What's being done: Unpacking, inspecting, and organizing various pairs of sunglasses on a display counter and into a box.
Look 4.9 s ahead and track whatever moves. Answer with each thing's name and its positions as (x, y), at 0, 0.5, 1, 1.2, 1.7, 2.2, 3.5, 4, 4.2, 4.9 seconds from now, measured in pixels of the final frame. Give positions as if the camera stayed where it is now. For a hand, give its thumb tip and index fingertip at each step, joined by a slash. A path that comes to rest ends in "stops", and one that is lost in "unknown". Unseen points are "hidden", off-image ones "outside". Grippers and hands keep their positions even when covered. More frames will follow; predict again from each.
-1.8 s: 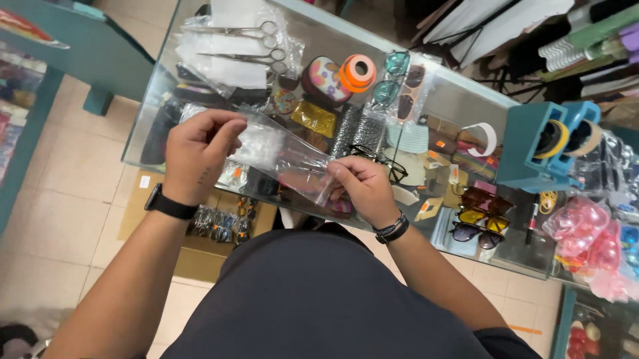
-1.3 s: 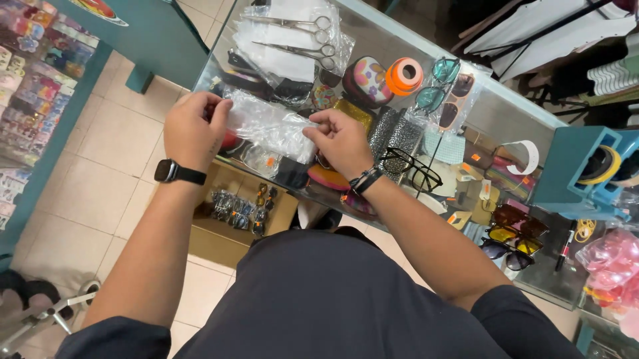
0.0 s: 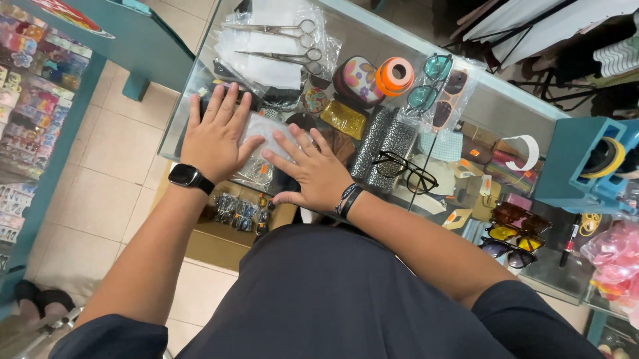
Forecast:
black-framed glasses with pale lenses: (405, 173) (405, 173) (411, 182) (435, 192) (517, 173) (466, 192) stops
peach-framed sunglasses: (449, 99) (449, 99) (449, 99) (449, 99) (449, 99) (449, 99) (440, 185) (448, 266) (451, 303) (407, 335)
clear plastic sleeve: (450, 98) (450, 98) (450, 98) (450, 98) (450, 98) (450, 98) (437, 186) (444, 261) (445, 295) (398, 320)
left hand: (263, 138)/(248, 95) (265, 138)/(255, 96) (290, 132)/(285, 110) (368, 143)/(366, 133) (451, 209)/(446, 206) (434, 220)/(426, 226) (438, 151)/(434, 148) (445, 258)/(443, 246) (441, 304)/(438, 292) outside/(397, 345)
right hand: (273, 206)/(265, 151) (313, 210)/(309, 168) (413, 186)/(418, 178) (444, 197)/(442, 191) (538, 174)/(530, 165) (489, 173)/(480, 165) (479, 229)/(478, 212) (504, 292)/(502, 300) (504, 316)/(502, 319) (447, 319)/(446, 306)

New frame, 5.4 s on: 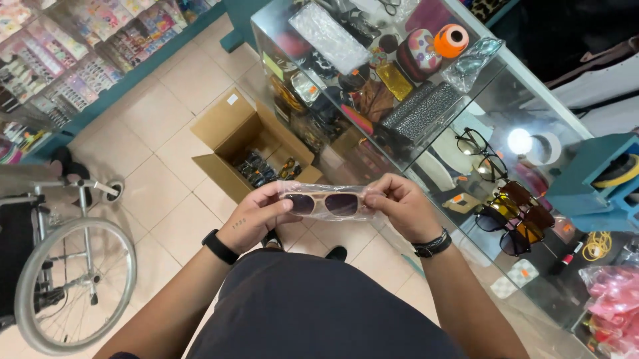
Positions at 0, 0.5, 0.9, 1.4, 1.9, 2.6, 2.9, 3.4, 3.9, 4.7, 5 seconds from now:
peach-framed sunglasses: (321, 203) (323, 173) (402, 174) (482, 189) (496, 194) (482, 168) (476, 173) stops
clear plastic sleeve: (324, 202) (328, 174) (406, 176) (488, 190) (505, 197) (589, 239) (590, 236) (504, 213) (505, 269) outside outside
left hand: (292, 203)/(300, 183) (294, 156)/(306, 151) (373, 151)/(383, 150) (456, 168)/(463, 159) (479, 174)/(492, 162) (466, 145)/(469, 146) (460, 146)/(464, 147) (504, 192)/(533, 178) (477, 275)/(471, 261) outside/(497, 351) outside/(482, 358)
right hand: (364, 202)/(368, 197) (359, 181)/(362, 171) (442, 189)/(450, 187) (526, 205)/(533, 209) (531, 214)/(538, 218) (626, 251)/(635, 252) outside (532, 235)/(542, 227) (547, 273)/(539, 272) outside outside

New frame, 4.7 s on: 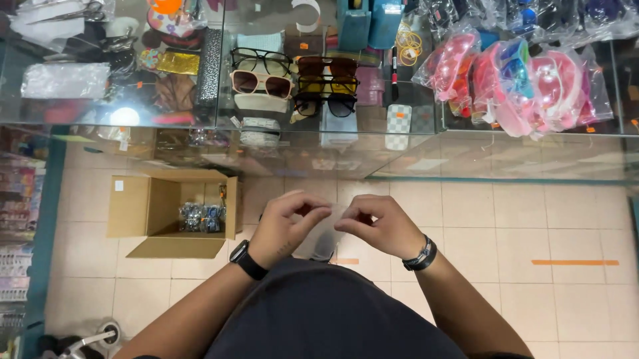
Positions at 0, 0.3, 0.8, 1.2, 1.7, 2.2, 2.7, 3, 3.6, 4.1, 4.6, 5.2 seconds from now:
clear plastic sleeve: (323, 231) (325, 238) (314, 229) (290, 198) (186, 129) (137, 108) (64, 76) (63, 83) stops
teal-lensed sunglasses: outside outside outside outside outside outside outside outside outside outside outside (188, 36)
clear plastic sleeve: outside outside outside outside outside outside outside outside outside outside outside (188, 37)
left hand: (330, 209)/(330, 202) (323, 218)/(324, 217) (303, 210)/(308, 204) (277, 182)/(283, 175) (130, 79)/(162, 87) (95, 67)/(104, 70) outside/(7, 56) (8, 66)/(10, 69) (25, 49)/(5, 35) (63, 40)/(59, 33) (162, 37)/(168, 24) (199, 64)/(196, 61)
right hand: (337, 221)/(341, 224) (337, 219)/(337, 220) (336, 204)/(335, 204) (285, 204)/(290, 187) (192, 126)/(192, 126) (139, 116)/(145, 116) (83, 74)/(92, 56) (76, 78)/(86, 59) (150, 15)/(156, 16) (136, 110)/(140, 110) (131, 102)/(131, 105) (192, 93)/(204, 80)

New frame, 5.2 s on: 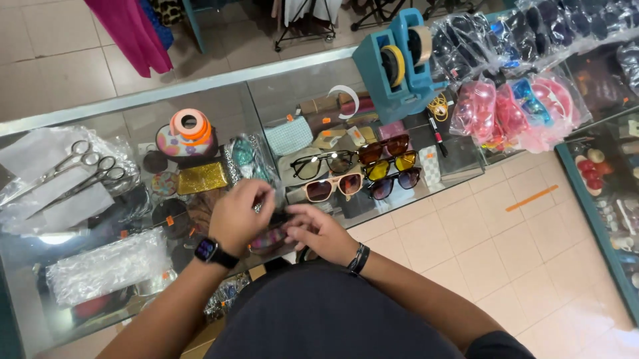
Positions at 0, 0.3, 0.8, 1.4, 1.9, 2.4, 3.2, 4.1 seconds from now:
teal-lensed sunglasses: (248, 167) (279, 202) (314, 219) (365, 245) (382, 271) (396, 276) (346, 238) (338, 207)
clear plastic sleeve: (249, 169) (280, 203) (316, 219) (370, 242) (386, 266) (399, 273) (349, 236) (245, 188)
left hand: (275, 194)/(271, 192) (303, 227)/(303, 222) (294, 199)/(292, 184) (342, 246)/(334, 235) (370, 279)/(355, 269) (386, 279)/(370, 267) (312, 235)/(311, 230) (213, 181)/(208, 178)
right hand: (292, 231)/(288, 209) (298, 227)/(295, 200) (346, 221)/(332, 210) (422, 236)/(415, 228) (424, 248)/(418, 243) (436, 256)/(427, 247) (387, 229)/(382, 220) (372, 204)/(370, 195)

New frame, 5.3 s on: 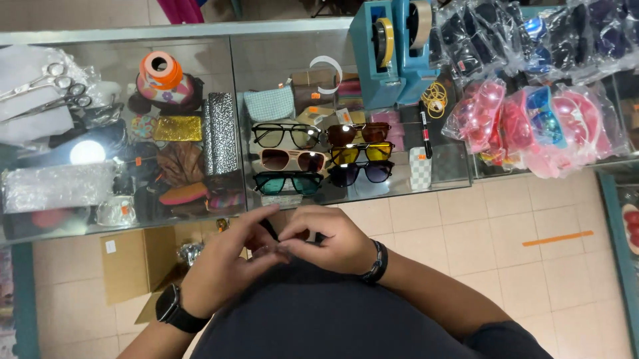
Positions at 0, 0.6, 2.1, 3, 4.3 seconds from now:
clear plastic sleeve: (277, 242) (327, 271) (363, 285) (356, 276) (263, 251)
left hand: (284, 259)/(278, 208) (313, 266)/(311, 264) (355, 274)/(334, 246) (325, 258)/(323, 251) (203, 237)/(214, 238)
right hand: (283, 241)/(282, 241) (333, 276)/(331, 273) (362, 266)/(359, 267) (353, 281)/(362, 269) (284, 235)/(292, 231)

